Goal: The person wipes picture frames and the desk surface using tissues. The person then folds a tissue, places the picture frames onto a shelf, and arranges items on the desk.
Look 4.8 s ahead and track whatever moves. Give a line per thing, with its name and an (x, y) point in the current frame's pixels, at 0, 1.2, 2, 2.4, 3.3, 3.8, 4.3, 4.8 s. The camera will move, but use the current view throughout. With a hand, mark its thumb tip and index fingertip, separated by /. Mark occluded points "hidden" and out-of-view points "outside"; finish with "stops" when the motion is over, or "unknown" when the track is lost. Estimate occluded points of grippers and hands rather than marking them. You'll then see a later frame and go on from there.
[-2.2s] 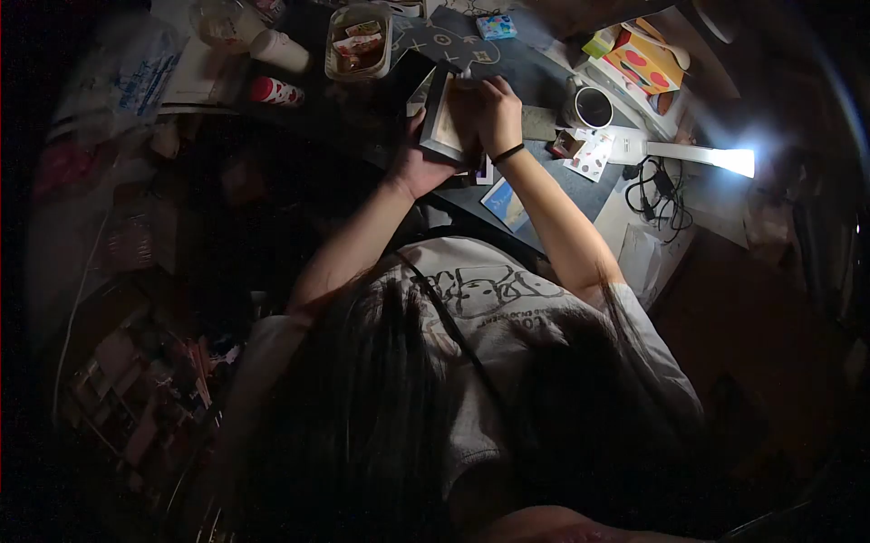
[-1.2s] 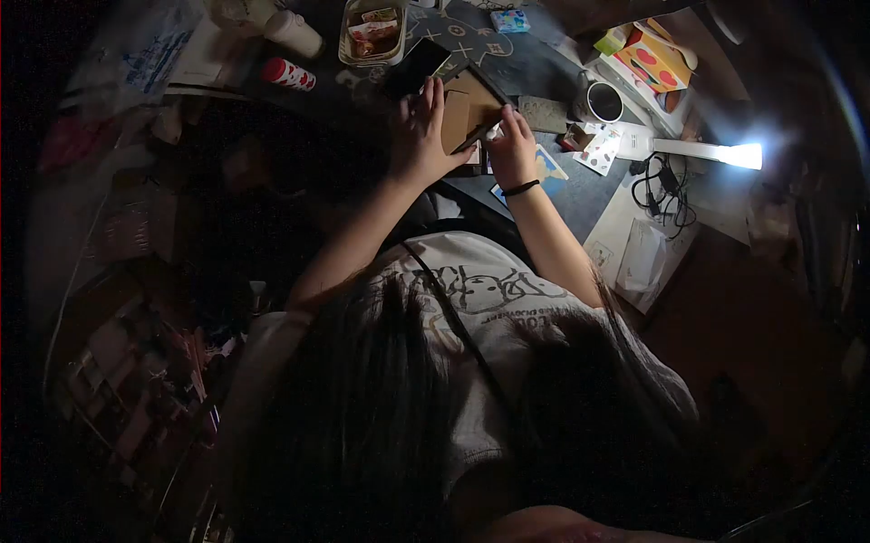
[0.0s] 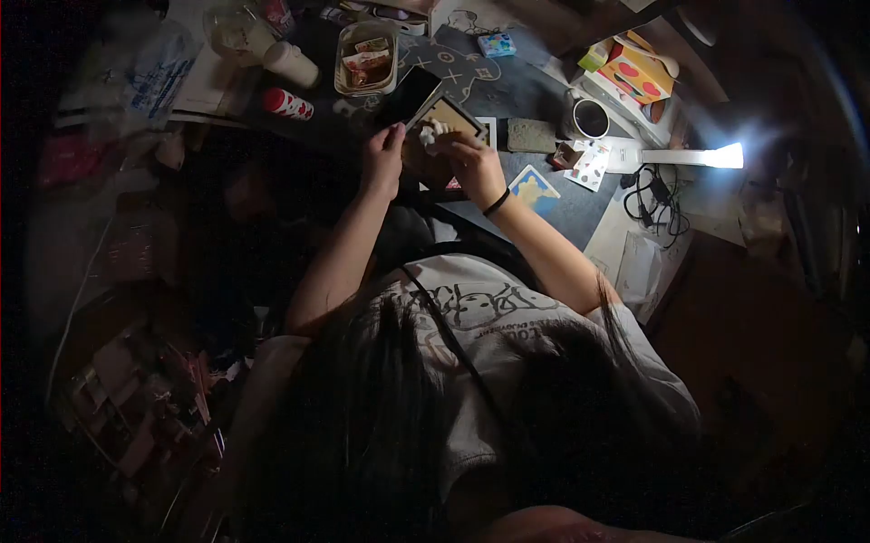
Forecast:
dark picture frame with brown backing: (442, 140) (453, 132) (462, 112) (444, 114) (476, 134) (471, 136) (473, 142) (471, 144)
small crumpled tissue: (434, 133) (532, 329) (527, 317) hidden hidden hidden hidden hidden
soft plastic tissue pack: (639, 274) (639, 274) (639, 274) (639, 274) (639, 274) (630, 243) (647, 256) (624, 236)
left hand: (400, 123)/(405, 124) (431, 128)/(432, 132) (433, 113)/(419, 140) (419, 120)/(426, 127) (441, 132)/(445, 131) (440, 134)/(439, 133) (450, 144)/(440, 139) (447, 151)/(437, 147)
right hand: (450, 158)/(438, 149) (532, 343)/(532, 346) (529, 316)/(527, 320) (568, 304)/(562, 309) (657, 242)/(657, 244) (660, 253)/(662, 255) (675, 257)/(678, 257) (652, 238)/(655, 237)

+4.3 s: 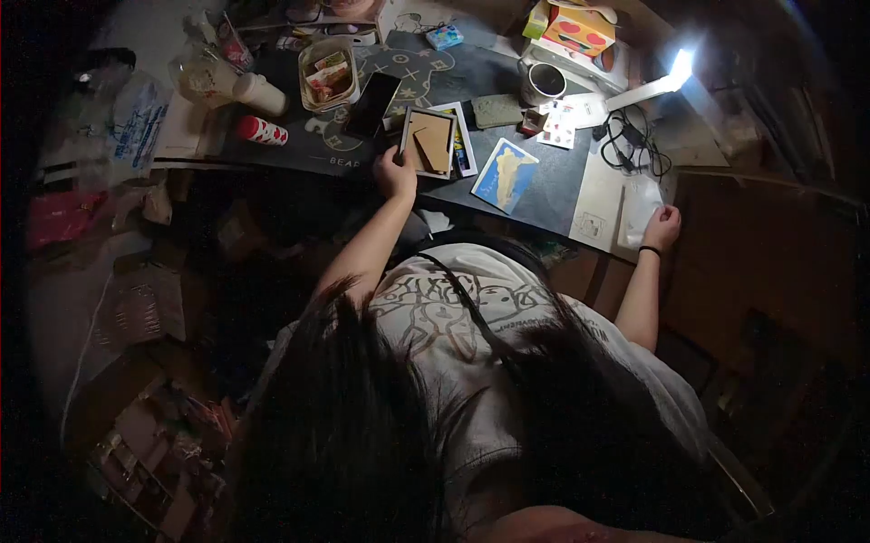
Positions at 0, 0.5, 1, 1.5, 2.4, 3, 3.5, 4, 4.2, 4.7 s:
soft plastic tissue pack: (642, 213) (613, 196) (579, 190) (591, 195) (594, 198) (597, 196) (608, 184) stops
white tissue sheet: hidden hidden (593, 176) (616, 194) (637, 188) (706, 194) (525, 130) (399, 151) (370, 176) (369, 149)
small blue patterned box: (443, 37) (443, 37) (443, 37) (443, 37) (443, 37) (443, 37) (443, 37) (443, 37) (439, 32) (526, 66)
left hand: (405, 149)/(393, 146) (405, 156)/(394, 155) (587, 207)/(589, 155) (588, 211)/(592, 157) (589, 210)/(592, 171) (577, 199)/(578, 156) (523, 145)/(519, 134) (397, 165)/(399, 163) (357, 184)/(359, 173) (365, 157)/(368, 156)
right hand: (661, 208)/(663, 207) (636, 195)/(638, 193) (592, 186)/(594, 183) (640, 208)/(639, 200) (671, 203)/(659, 182) (723, 214)/(744, 212) (572, 119)/(552, 129) (456, 49)/(452, 42) (437, 37)/(426, 25) (504, 71)/(528, 38)

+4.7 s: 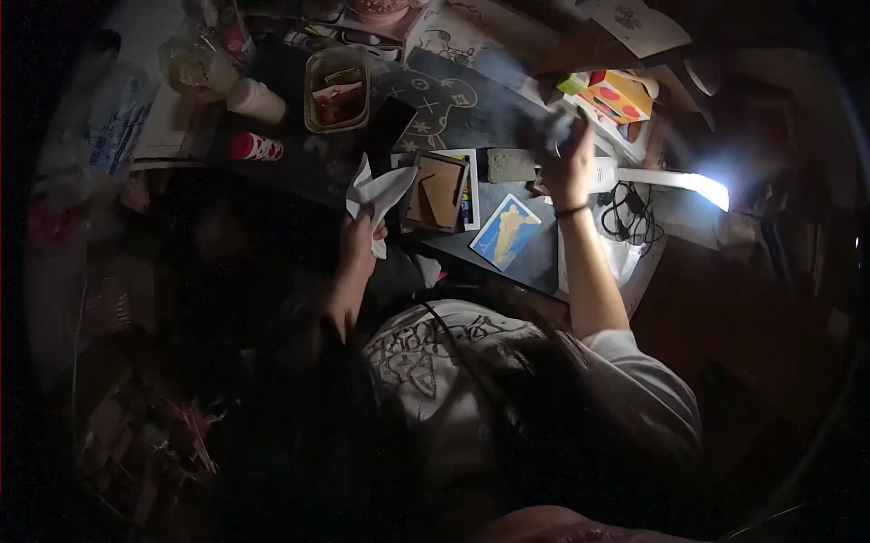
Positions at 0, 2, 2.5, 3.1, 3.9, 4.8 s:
white tissue sheet: (375, 194) (463, 112) (516, 53) (494, 46) (452, 37) (483, 36)
left hand: (370, 203)/(373, 201) (458, 149)/(456, 129) (284, 193)/(273, 195) (254, 175)/(241, 182) (245, 173)/(231, 182) (254, 174)/(239, 184)
right hand: (540, 140)/(575, 108) (466, 124)/(457, 119) (521, 55)/(524, 51) (469, 32)/(480, 25) (426, 49)/(428, 34) (475, 43)/(480, 25)

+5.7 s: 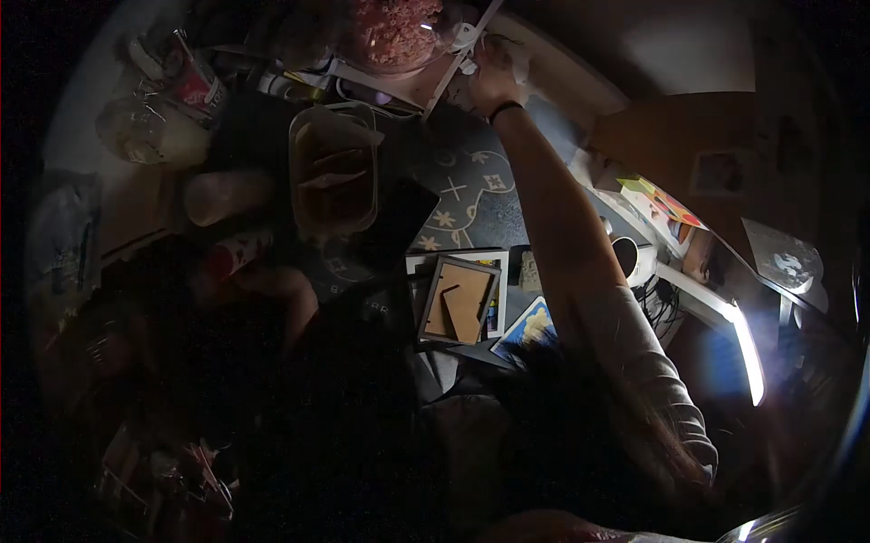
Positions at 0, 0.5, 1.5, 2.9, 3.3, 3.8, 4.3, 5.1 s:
white tissue sheet: (507, 61) (468, 96) (552, 155) (520, 183) (584, 164) (535, 142) (462, 98) (544, 115)
left hand: (234, 260)/(220, 266) (237, 265)/(222, 270) (252, 263)/(234, 265) (252, 257)/(236, 263) (252, 257)/(239, 258) (250, 264)/(235, 266) (252, 269)/(239, 269) (505, 147)/(510, 129)
right hand: (474, 64)/(477, 40) (445, 111)/(450, 87) (526, 162)/(529, 148) (493, 196)/(533, 178) (579, 173)/(586, 157) (510, 153)/(537, 138) (454, 119)/(453, 99) (545, 125)/(545, 126)

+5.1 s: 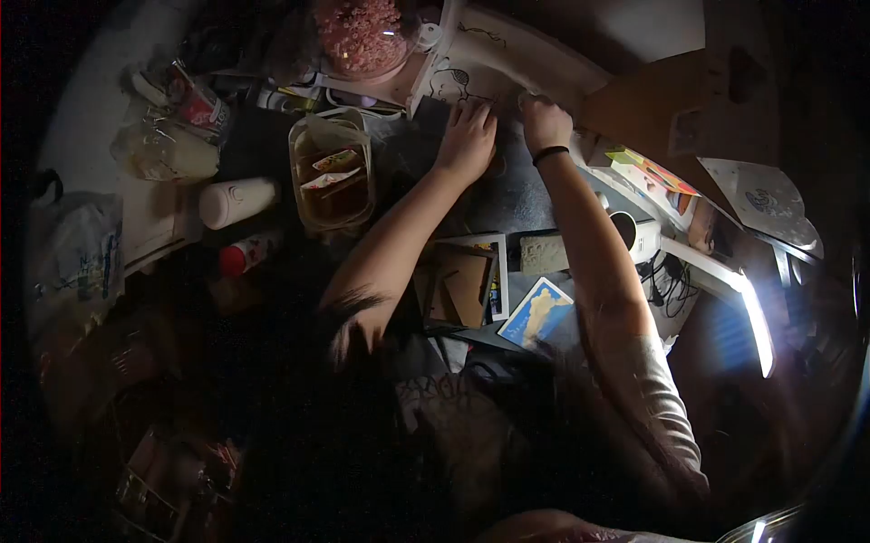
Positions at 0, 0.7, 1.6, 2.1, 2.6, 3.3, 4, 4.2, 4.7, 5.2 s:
white tissue sheet: (527, 99) (548, 130) (468, 102) (500, 125) (445, 90) (444, 87) (439, 89) (451, 78) (437, 88) (455, 48)
left hand: (490, 134)/(493, 116) (492, 138)/(490, 126) (484, 140)/(487, 128) (482, 137)/(486, 128) (482, 138)/(486, 126) (480, 137)/(484, 126) (485, 142)/(486, 126) (484, 146)/(488, 122) (481, 155)/(479, 129) (481, 152)/(476, 127)
right hand: (529, 108)/(530, 110) (538, 135)/(547, 130) (469, 101)/(472, 96) (502, 124)/(510, 119) (450, 107)/(446, 101) (443, 75)/(448, 70) (435, 89)/(440, 83) (449, 60)/(454, 54) (439, 90)/(439, 84) (457, 56)/(456, 49)

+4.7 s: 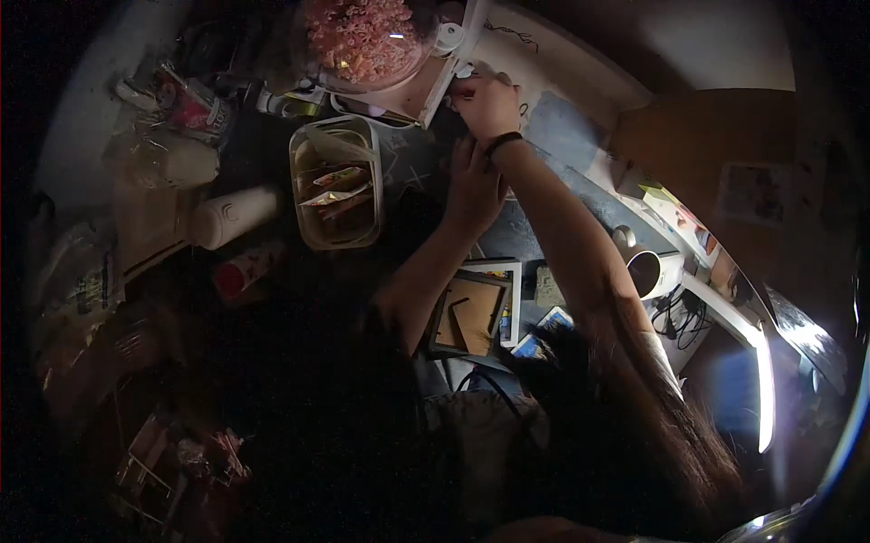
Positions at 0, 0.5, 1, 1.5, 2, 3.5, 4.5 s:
white tissue sheet: (458, 95) (480, 50) (491, 47) (546, 68) hidden (581, 113) (538, 115)
right hand: (459, 98)/(460, 90) (482, 58)/(481, 50) (464, 68)/(477, 47) (517, 86)/(534, 66) (584, 112)/(600, 104) (562, 132)/(573, 111) (523, 141)/(525, 121)

